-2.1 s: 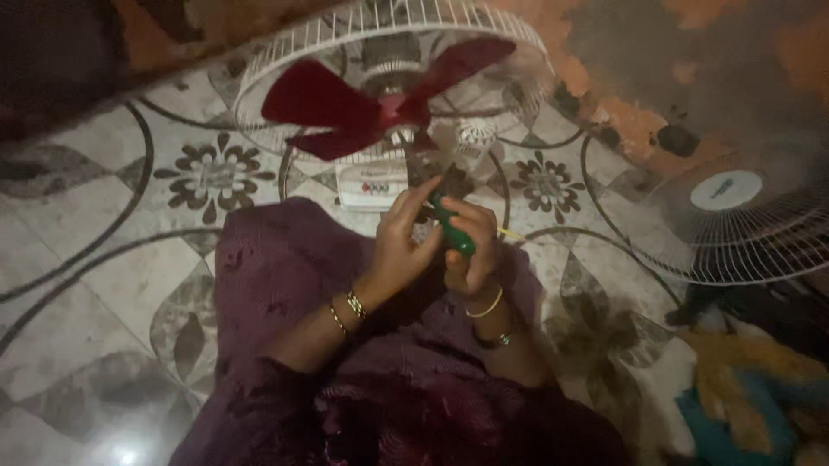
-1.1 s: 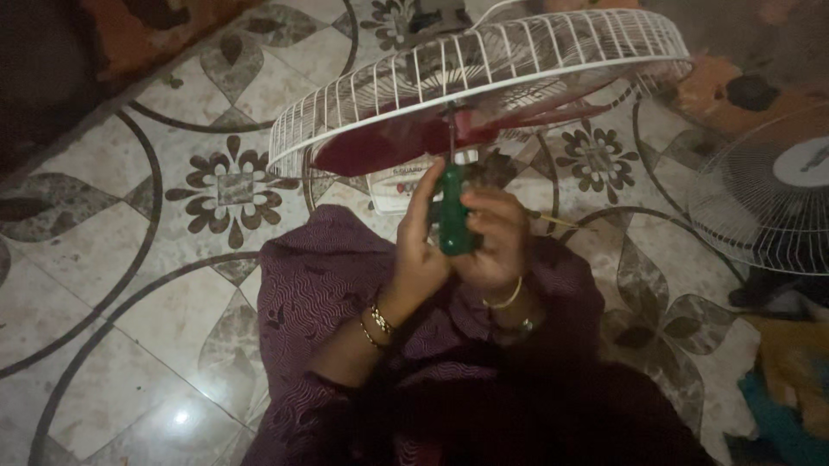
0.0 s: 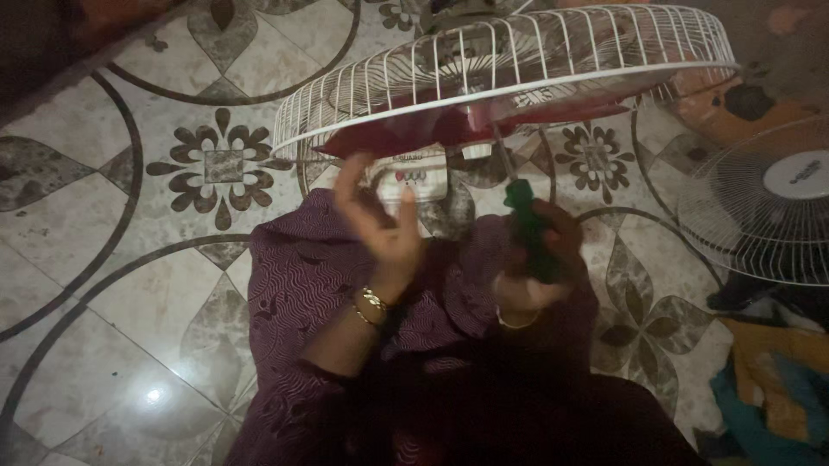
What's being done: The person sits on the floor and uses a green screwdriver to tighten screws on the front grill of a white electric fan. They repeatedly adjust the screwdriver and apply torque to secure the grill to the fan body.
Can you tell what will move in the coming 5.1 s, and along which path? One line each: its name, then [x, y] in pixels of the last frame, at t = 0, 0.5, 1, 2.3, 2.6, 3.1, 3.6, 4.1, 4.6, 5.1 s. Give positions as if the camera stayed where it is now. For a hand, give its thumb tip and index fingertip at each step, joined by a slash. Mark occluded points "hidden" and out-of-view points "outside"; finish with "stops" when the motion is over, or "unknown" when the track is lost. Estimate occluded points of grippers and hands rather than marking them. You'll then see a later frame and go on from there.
green-handled screwdriver: [521, 202] [592, 113] [693, 76] [546, 91] [541, 99] [561, 96] [547, 107] [557, 84] [532, 79] [569, 80]
white electric fan with red blades: [482, 101] [477, 99] [473, 98] [485, 117] [483, 119] [472, 120] [491, 123] [476, 109] [470, 107] [466, 100]
left hand: [408, 185]/[366, 154] [446, 216]/[424, 169] [475, 211]/[455, 147] [459, 210]/[452, 192] [409, 167]/[413, 149] [414, 177]/[429, 142] [428, 170]/[434, 141] [426, 170]/[441, 172] [408, 154]/[431, 162] [375, 150]/[395, 153]
right hand: [509, 274]/[516, 241] [621, 138]/[671, 120] [665, 80]/[738, 59] [597, 81]/[635, 50] [589, 85]/[623, 57] [600, 92]/[635, 64] [583, 106]/[605, 82] [622, 82]/[646, 55] [568, 74]/[581, 44] [586, 70]/[627, 42]

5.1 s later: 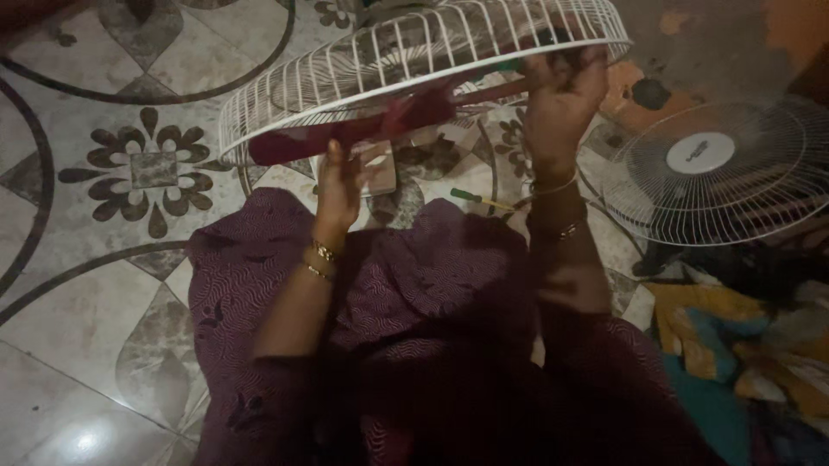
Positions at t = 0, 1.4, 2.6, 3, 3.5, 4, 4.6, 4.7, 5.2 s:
green-handled screwdriver: [513, 65] [432, 157] [429, 156] [433, 157] [424, 170] [446, 213] [455, 222] [453, 221] [487, 244]
white electric fan with red blades: [421, 88] [396, 79] stops
left hand: [335, 143]/[356, 146] [434, 185]/[426, 121] [434, 207]/[446, 164] [434, 199]/[439, 152] [435, 226]/[441, 188] [465, 259]/[460, 230] [409, 207]/[411, 184] [398, 200]/[400, 179] [389, 188]/[388, 171]
right hand: [527, 54]/[559, 28] [442, 206]/[465, 194] [434, 244]/[463, 208] [439, 259]/[485, 195] [442, 230]/[470, 203] [451, 271]/[474, 244] [428, 206]/[433, 192] [431, 208]/[429, 188] [451, 225]/[460, 213]

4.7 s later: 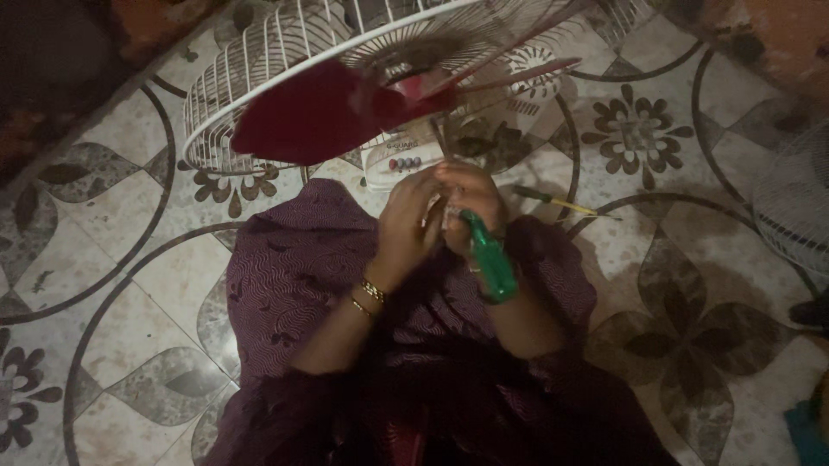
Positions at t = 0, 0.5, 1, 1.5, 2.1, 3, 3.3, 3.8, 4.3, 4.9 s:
green-handled screwdriver: [479, 236] [511, 268] [478, 174] [487, 196] [461, 199] [455, 164] [448, 198] [459, 178] [454, 181] [452, 183]
left hand: [443, 204]/[443, 182] [437, 190]/[438, 173] [442, 197]/[434, 164] [462, 228]/[471, 195] [453, 196]/[463, 201] [450, 191]/[465, 184] [447, 204]/[454, 200] [451, 202]/[455, 184] [447, 210]/[452, 186] [446, 211]/[450, 187]
right hand: [452, 219]/[457, 196] [472, 241]/[482, 229] [453, 166]/[439, 170] [463, 167]/[481, 143] [462, 159]/[460, 133] [450, 167]/[446, 141] [445, 174]/[437, 170] [459, 168]/[447, 171] [454, 176]/[442, 175] [449, 177]/[440, 176]

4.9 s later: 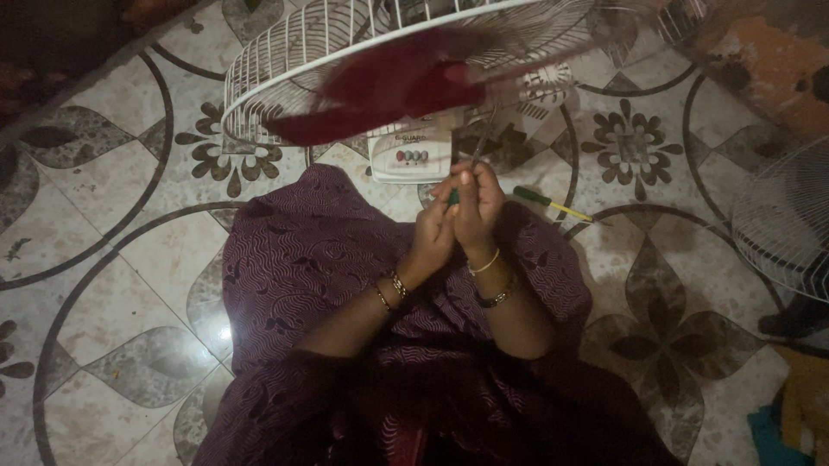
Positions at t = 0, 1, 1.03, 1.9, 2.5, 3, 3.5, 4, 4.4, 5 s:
green-handled screwdriver: [464, 180] [458, 174] [458, 174] [464, 160] [488, 163] [488, 161] [468, 154] [463, 156] [462, 169] [521, 192]
left hand: [454, 207]/[458, 184] [449, 206]/[454, 207] [449, 206]/[454, 208] [457, 181]/[456, 165] [476, 187]/[480, 168] [473, 187]/[478, 175] [443, 177]/[436, 167] [419, 168]/[404, 150] [448, 197]/[438, 187] [420, 197]/[416, 189]
right hand: [464, 172]/[454, 172] [458, 169]/[447, 162] [457, 168]/[447, 162] [469, 146]/[459, 143] [497, 140]/[478, 143] [498, 143]/[478, 144] [447, 175]/[444, 151] [471, 160]/[461, 159] [459, 186]/[462, 157] [486, 227]/[497, 194]

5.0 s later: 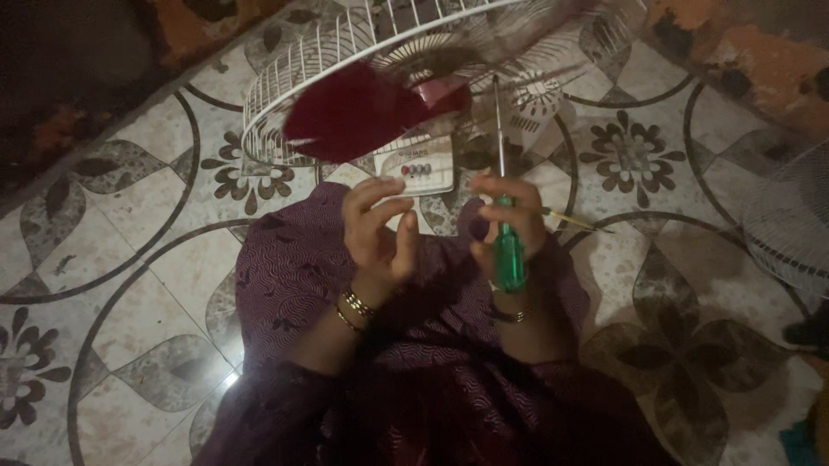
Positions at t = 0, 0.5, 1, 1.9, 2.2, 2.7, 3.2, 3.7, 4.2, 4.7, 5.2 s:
green-handled screwdriver: [505, 205] [479, 230] [448, 206] [447, 191] [446, 205] [468, 190] [457, 189] [455, 189] [455, 188] [455, 189] [445, 197]
left hand: [410, 212]/[406, 204] [416, 210]/[414, 202] [440, 214]/[455, 221] [435, 215]/[453, 210] [459, 233]/[457, 212] [460, 211]/[466, 217] [449, 210]/[460, 215] [447, 211]/[460, 212] [446, 210]/[459, 211] [445, 213]/[459, 210] [436, 222]/[452, 216]
right hand: [473, 238]/[483, 207] [438, 258]/[454, 237] [412, 227]/[410, 208] [437, 195]/[449, 154] [448, 187]/[443, 182] [465, 179]/[465, 173] [452, 181]/[451, 174] [447, 182]/[445, 168] [446, 183]/[445, 166] [444, 183]/[444, 165] [428, 206]/[440, 166]

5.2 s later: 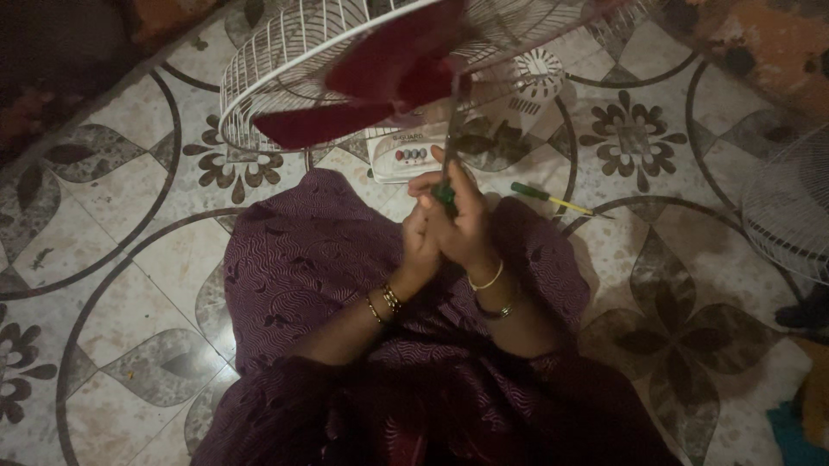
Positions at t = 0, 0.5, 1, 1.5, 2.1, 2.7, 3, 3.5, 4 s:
green-handled screwdriver: [444, 184] [443, 181] [415, 183] [425, 178] [472, 168] stops
left hand: [435, 209]/[451, 203] [433, 207]/[448, 198] [422, 211]/[436, 194] [429, 205]/[441, 188] [473, 181]/[469, 171] [468, 186]/[463, 163] [467, 185]/[464, 169] [466, 187]/[465, 177] [463, 191]/[462, 176]
right hand: [427, 194]/[439, 151] [431, 191]/[436, 151] [406, 196]/[407, 168] [416, 189]/[414, 162] [484, 165]/[480, 150] [476, 157]/[468, 149] [469, 160]/[459, 150] stops

